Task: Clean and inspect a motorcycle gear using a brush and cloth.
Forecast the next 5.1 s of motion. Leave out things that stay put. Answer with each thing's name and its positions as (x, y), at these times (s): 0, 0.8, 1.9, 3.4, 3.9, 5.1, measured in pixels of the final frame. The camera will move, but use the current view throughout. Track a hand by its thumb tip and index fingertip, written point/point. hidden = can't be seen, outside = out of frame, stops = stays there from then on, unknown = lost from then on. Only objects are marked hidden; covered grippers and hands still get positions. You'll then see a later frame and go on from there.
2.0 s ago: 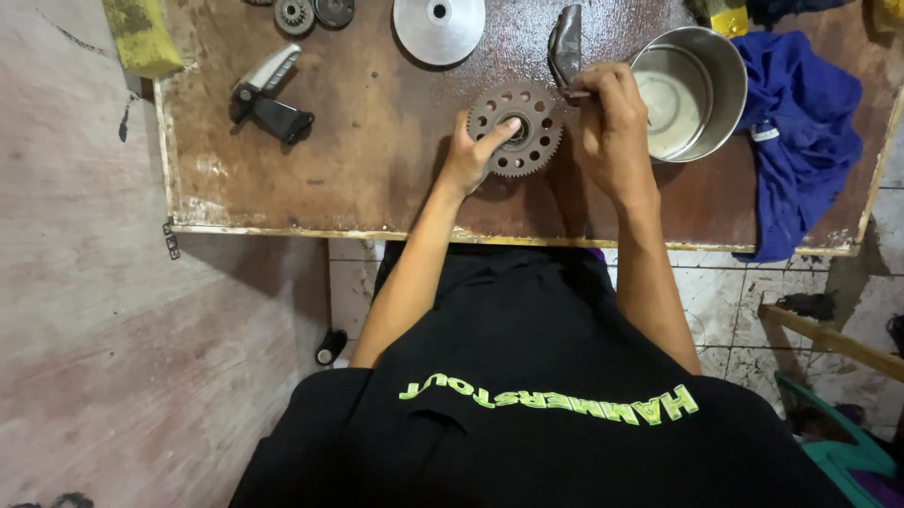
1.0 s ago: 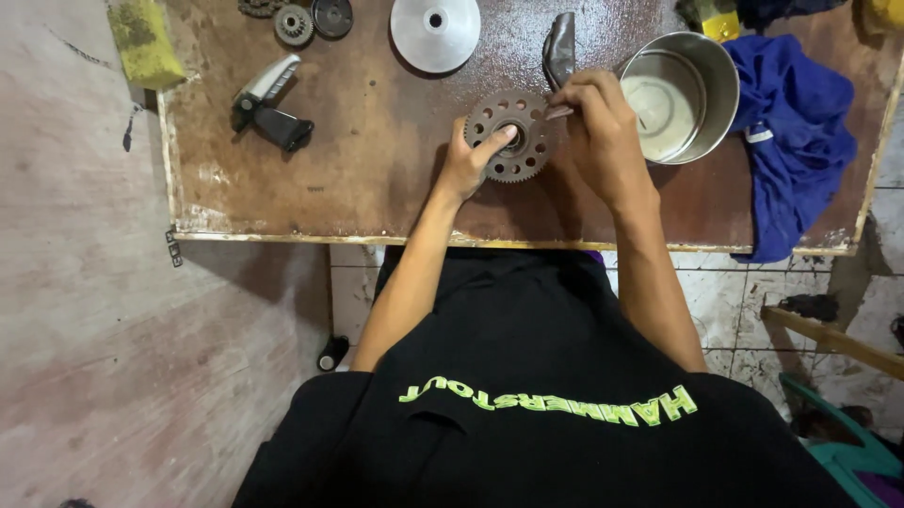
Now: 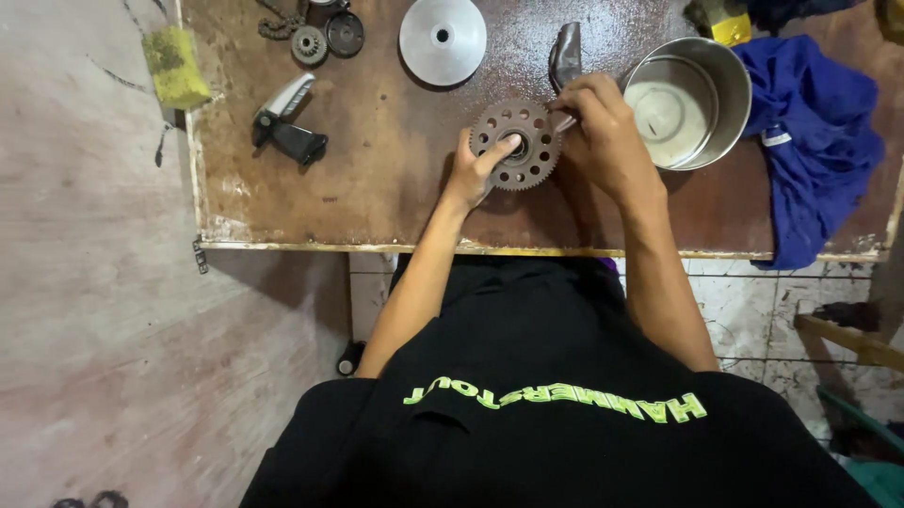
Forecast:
small folded piece of sandpaper: (562, 121) (562, 122) (659, 103) (561, 112) (566, 118) (565, 134)
left hand: (512, 140)/(519, 127) (514, 141)/(524, 130) (514, 142)/(522, 132) (492, 138)/(507, 130) (489, 139)/(510, 134) (506, 150)/(518, 147)
right hand: (565, 122)/(562, 103) (569, 133)/(560, 111) (657, 111)/(650, 85) (575, 108)/(567, 102) (576, 121)/(570, 108) (572, 136)/(563, 123)

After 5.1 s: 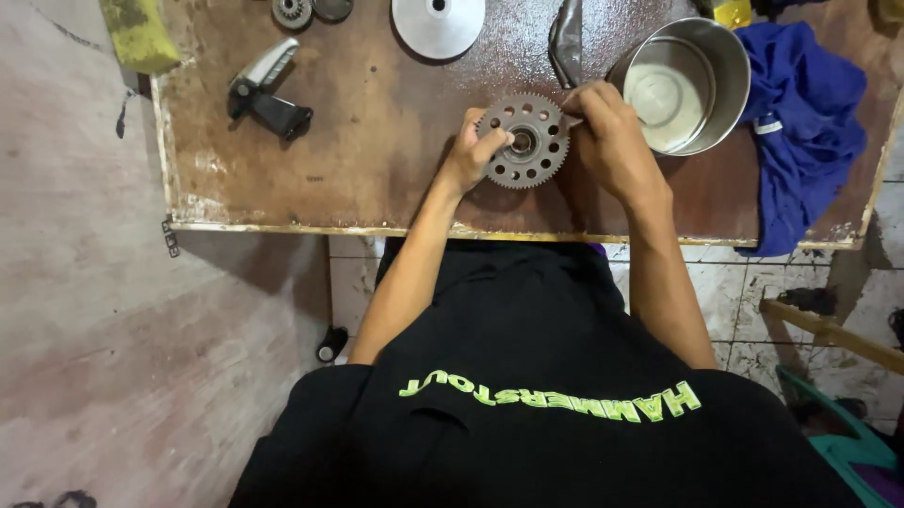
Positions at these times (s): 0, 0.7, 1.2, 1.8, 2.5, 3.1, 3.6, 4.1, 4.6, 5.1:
large metal gear with holes: (523, 141) (519, 144) (521, 139) (514, 136) (518, 140) (518, 136) (519, 135) (542, 108) (508, 106) (508, 108)
small folded piece of sandpaper: (571, 119) (575, 116) (576, 113) (562, 104) (569, 115) (571, 111) (690, 69) (700, 44) (569, 71) (567, 77)
left hand: (506, 134)/(518, 131) (502, 136)/(512, 131) (502, 131)/(521, 132) (511, 140)/(504, 133) (496, 124)/(507, 119) (499, 120)/(524, 118) (484, 114)/(516, 101) (531, 150)/(535, 88) (506, 106)/(509, 85) (510, 108)/(512, 87)
right hand: (578, 121)/(570, 107) (580, 136)/(570, 107) (573, 124)/(570, 107) (568, 117)/(566, 96) (565, 123)/(570, 106) (573, 119)/(568, 100) (694, 76)/(706, 55) (706, 70)/(711, 42) (582, 79)/(576, 65) (581, 86)/(571, 77)

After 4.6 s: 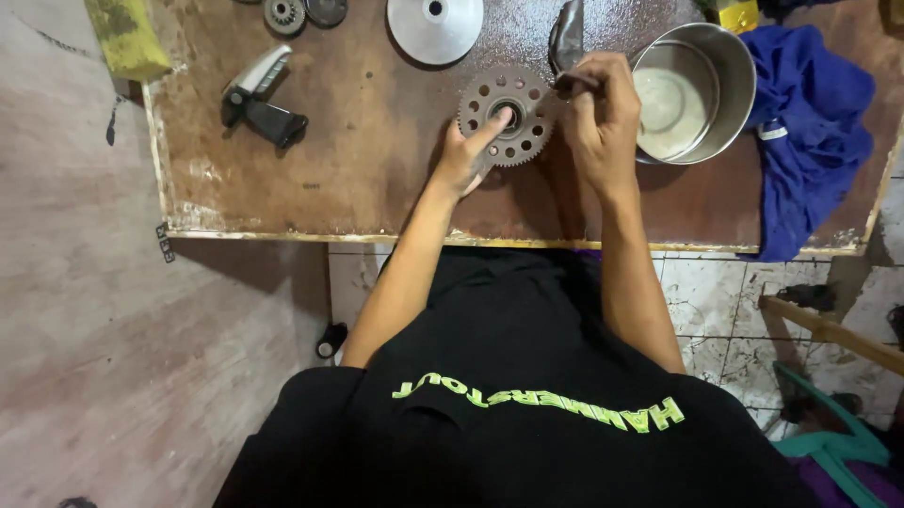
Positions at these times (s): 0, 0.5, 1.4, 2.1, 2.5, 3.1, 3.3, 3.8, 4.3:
small folded piece of sandpaper: (568, 83) (566, 89) (572, 103) (566, 112) (588, 111) (567, 109) (567, 107) (576, 112) (583, 103)
left hand: (503, 116)/(508, 93) (507, 118)/(510, 96) (506, 125)/(509, 99) (510, 127)/(512, 103) (511, 129)/(514, 105) (510, 127)/(512, 106) (507, 125)/(509, 102) (510, 126)/(510, 105) (515, 128)/(518, 111)
right hand: (581, 92)/(575, 78) (581, 98)/(570, 89) (575, 110)/(566, 96) (577, 115)/(571, 102) (588, 111)/(585, 104) (566, 117)/(566, 100) (573, 113)/(565, 101) (577, 117)/(571, 103) (587, 103)/(577, 95)

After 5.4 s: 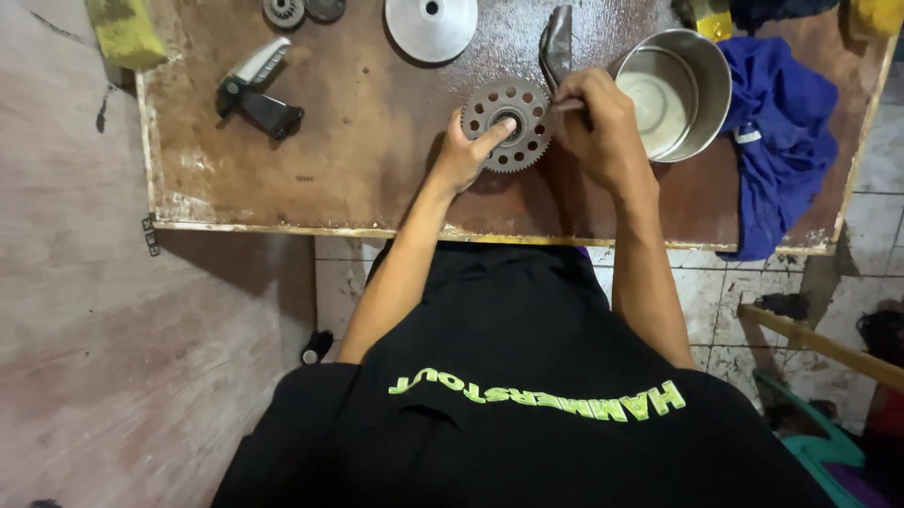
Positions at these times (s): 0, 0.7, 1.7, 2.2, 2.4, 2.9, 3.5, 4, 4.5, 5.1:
small folded piece of sandpaper: (566, 104) (565, 95) (563, 103) (561, 104) (557, 102) (642, 86) (648, 82) (560, 107) (580, 94) (574, 97)
right hand: (568, 109)/(567, 93) (568, 115)/(564, 95) (564, 104)/(567, 94) (557, 102)/(563, 90) (572, 111)/(568, 92) (654, 96)/(643, 74) (652, 93)/(650, 66) (563, 104)/(559, 91) (558, 106)/(558, 104) (574, 96)/(568, 84)

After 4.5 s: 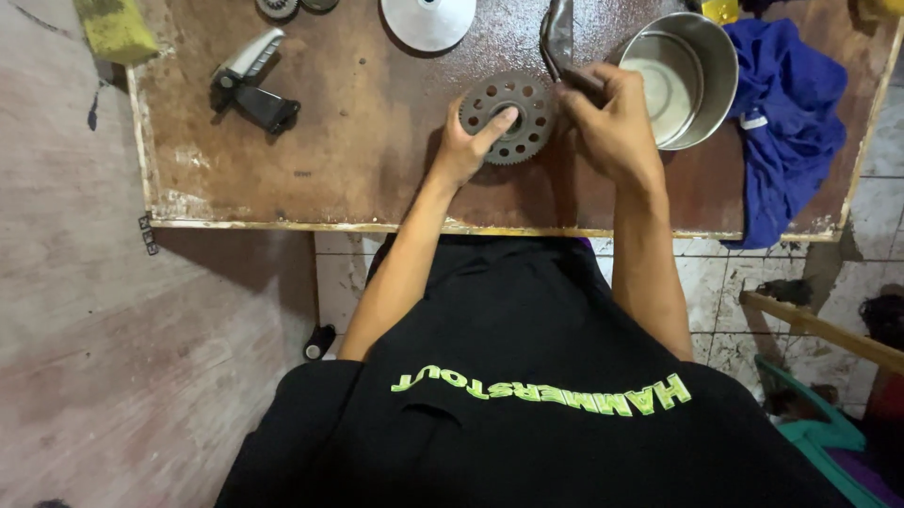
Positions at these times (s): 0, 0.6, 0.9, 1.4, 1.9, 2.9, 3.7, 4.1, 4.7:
small folded piece of sandpaper: (581, 83) (574, 86) (569, 88) (565, 97) (551, 88) stops
right hand: (558, 96)/(558, 95) (574, 85)/(568, 73) (575, 103)/(561, 90) (575, 108)/(563, 91) (563, 98)/(557, 84) stops

